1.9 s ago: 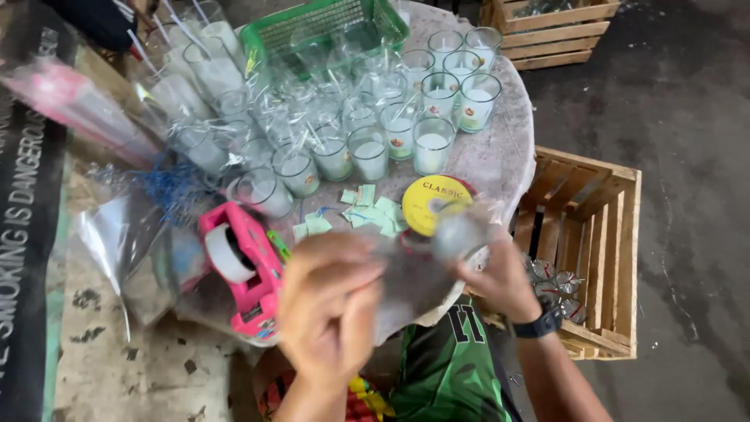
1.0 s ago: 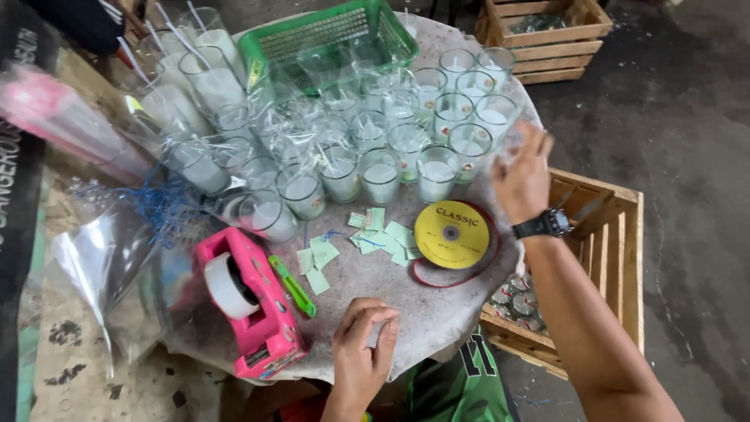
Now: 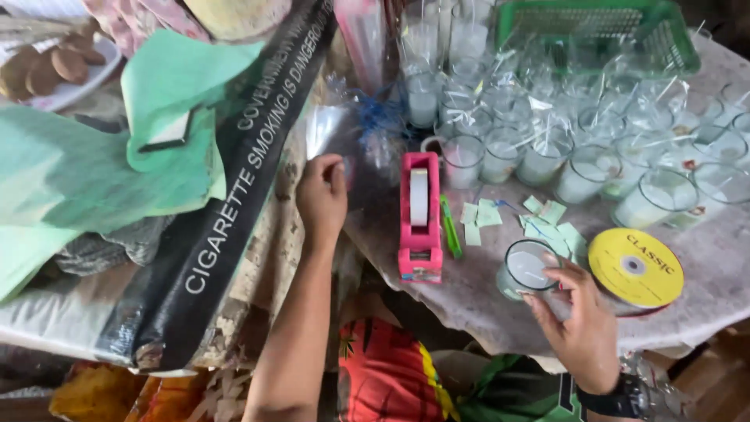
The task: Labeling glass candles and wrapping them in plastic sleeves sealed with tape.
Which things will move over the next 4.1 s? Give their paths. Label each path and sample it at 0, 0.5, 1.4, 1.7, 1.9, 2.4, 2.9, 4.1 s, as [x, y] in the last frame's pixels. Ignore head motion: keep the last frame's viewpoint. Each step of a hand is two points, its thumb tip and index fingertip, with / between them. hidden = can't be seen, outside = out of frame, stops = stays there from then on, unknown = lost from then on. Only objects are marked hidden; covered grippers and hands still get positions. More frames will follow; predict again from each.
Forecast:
white glass candle with label: [527, 270] [530, 270] [543, 284] [543, 284] [543, 284] [543, 284] [543, 284] [535, 399]
clear plastic wrapping sheet: hidden hidden [546, 399] [526, 391] [533, 410] [522, 421] [468, 401] [438, 378]
left hand: [336, 167]/[339, 159] [360, 156]/[354, 164] outside outside outside [457, 417]/[506, 369] [410, 379]/[426, 377] [398, 325]/[412, 324]
right hand: [528, 300]/[549, 273] [533, 298]/[553, 275] [632, 375]/[495, 332] [556, 404]/[536, 333] [564, 381]/[541, 359] [618, 387]/[609, 348] [531, 319]/[592, 272] [611, 406]/[518, 354]

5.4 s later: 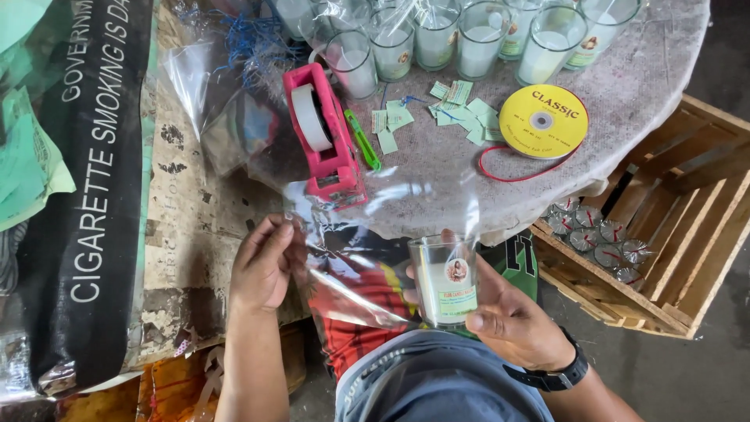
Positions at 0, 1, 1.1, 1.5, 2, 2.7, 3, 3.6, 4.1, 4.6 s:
white glass candle with label: [446, 280] [472, 288] [470, 292] [447, 305] [435, 343] [445, 337] [436, 314] [496, 301] [503, 303] [486, 310]
clear plastic wrapping sheet: [384, 252] [459, 262] [458, 265] [441, 287] [419, 334] [399, 310] [407, 292] [435, 284] [436, 260] [463, 260]
left hand: [288, 226]/[292, 230] [330, 210]/[336, 211] [333, 208]/[340, 213] [284, 232]/[288, 230] [452, 335]/[437, 333] [470, 362]/[448, 285] [299, 382]/[308, 287] [373, 265]/[377, 269] [335, 227]/[342, 234] [367, 220]/[362, 198]
right hand: [466, 318]/[446, 233] [499, 319]/[467, 257] [496, 322]/[462, 255] [476, 334]/[448, 252] [440, 377]/[421, 276] [425, 366]/[424, 264] [454, 364]/[450, 256] [524, 347]/[496, 256] [576, 293]/[476, 264] [562, 293]/[451, 271]

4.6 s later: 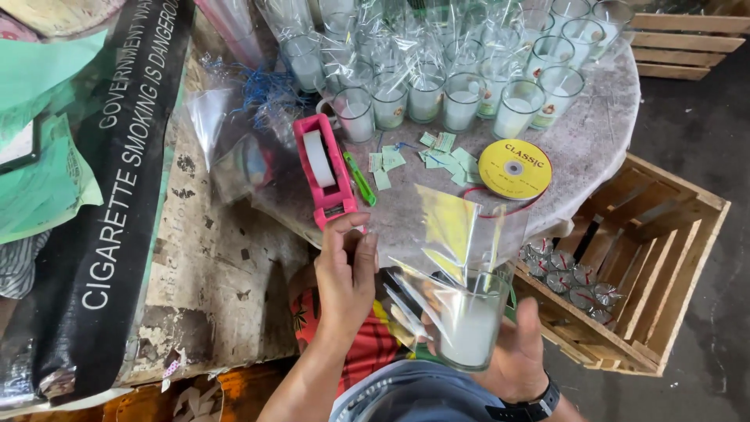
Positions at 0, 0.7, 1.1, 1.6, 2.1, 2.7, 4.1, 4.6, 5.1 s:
white glass candle with label: [471, 320] [472, 312] [470, 313] [453, 312] [454, 305] [455, 299] [373, 251] [410, 272] [430, 284]
clear plastic wrapping sheet: [451, 275] [464, 280] [472, 276] [462, 274] [464, 271] [458, 265] [379, 219] [409, 240] [431, 249]
left hand: [370, 238]/[366, 220] [413, 234]/[407, 212] [416, 232]/[407, 209] [437, 242]/[424, 216] [422, 244]/[425, 225] [447, 304]/[426, 307] [320, 239]/[315, 246] [327, 298]/[334, 307] [416, 293]/[388, 292]
right hand: [534, 304]/[440, 289] [509, 306]/[440, 285] [506, 314]/[450, 281] [482, 317]/[439, 278] [469, 307]/[440, 271] [484, 293]/[452, 273] [385, 249]/[365, 223] [401, 286]/[401, 244] [430, 300]/[425, 245]

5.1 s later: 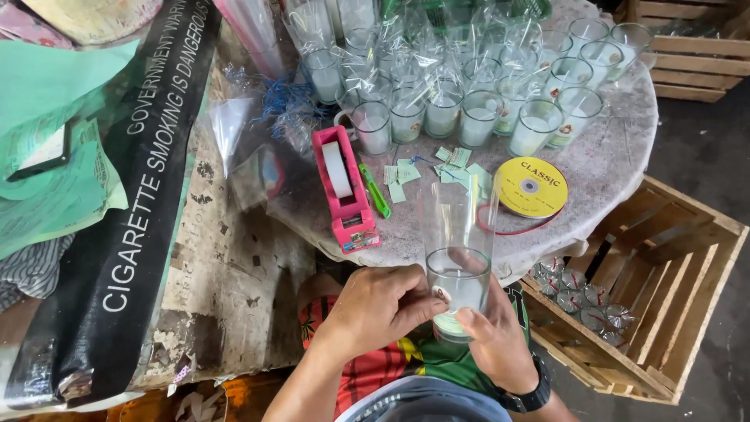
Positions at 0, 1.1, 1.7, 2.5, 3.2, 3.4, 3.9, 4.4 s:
white glass candle with label: [458, 293] [490, 283] [468, 219] [464, 200] [464, 200] [464, 200] [467, 193] [467, 195]
clear plastic wrapping sheet: [459, 258] [486, 247] [465, 221] [461, 207] [461, 207] [461, 207] [463, 203] [465, 202]
left hand: [443, 302]/[415, 300] [438, 267]/[418, 255] [459, 235]/[443, 228] [350, 195]/[355, 210] [334, 267]/[342, 270] [404, 244]/[411, 245] [450, 193]/[462, 197] [467, 196]/[468, 186]
right hand: [459, 309]/[450, 254] [503, 284]/[481, 247] [456, 238]/[454, 191] [367, 231]/[374, 202] [414, 236]/[425, 213] [459, 216]/[495, 179] [472, 209]/[490, 158] [465, 206]/[491, 153]

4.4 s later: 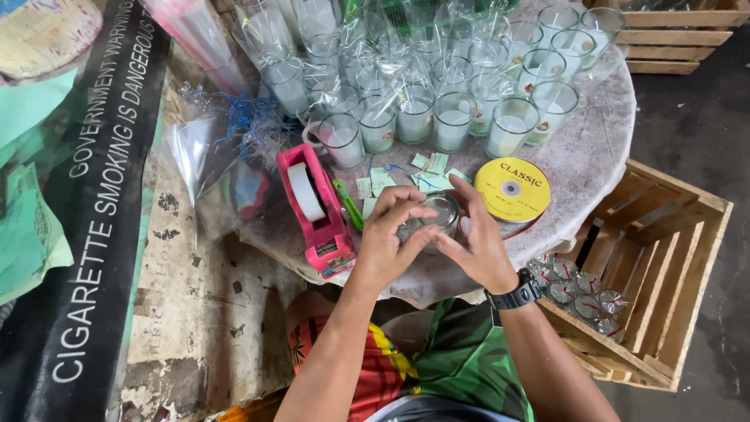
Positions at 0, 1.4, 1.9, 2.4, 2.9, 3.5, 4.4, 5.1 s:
left hand: [433, 225]/[434, 214] [448, 197]/[442, 195] [429, 174]/[433, 179] [449, 270]/[414, 228] [305, 245]/[284, 238] [330, 281]/[340, 282] [390, 290]/[410, 283] [414, 239]/[432, 235]
right hand: [434, 232]/[455, 174] [432, 238]/[451, 196] [436, 243]/[432, 203] [426, 243]/[430, 192] [382, 280]/[388, 242] [334, 263]/[338, 236] [452, 236]/[434, 195] [425, 258]/[432, 209]

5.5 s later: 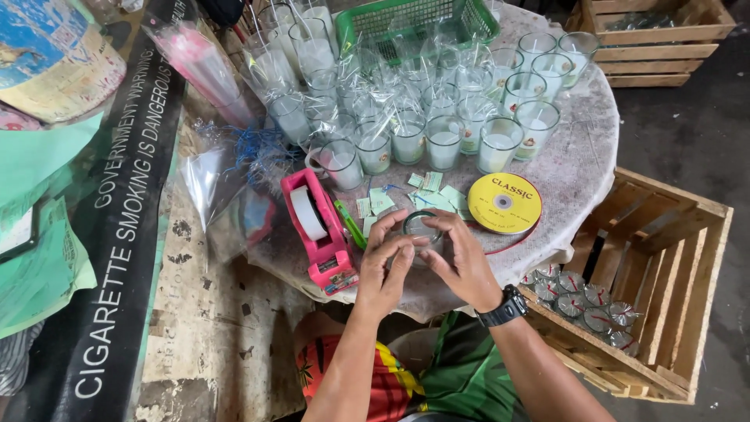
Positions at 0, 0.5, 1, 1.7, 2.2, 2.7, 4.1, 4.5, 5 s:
white glass candle with label: [422, 237] [424, 239] [424, 239] [422, 238] [423, 240] [428, 240] [500, 273] [598, 205] [568, 110]
clear plastic wrapping sheet: [422, 244] [424, 244] [422, 246] [420, 246] [423, 247] [428, 244] [500, 268] [620, 194] [583, 96]
left hand: [409, 248]/[427, 241] [428, 236]/[426, 235] [423, 206]/[414, 208] [419, 200]/[417, 214] [448, 292]/[438, 253] [465, 288]/[438, 234] [530, 316]/[491, 243] [623, 380]/[651, 369] [469, 254]/[466, 237]
right hand: [422, 250]/[424, 222] [422, 249]/[421, 222] [420, 253]/[426, 210] [423, 253]/[413, 224] [426, 261]/[410, 215] [428, 262]/[418, 213] [483, 295]/[516, 242] [566, 227]/[608, 188] [554, 133]/[603, 102]

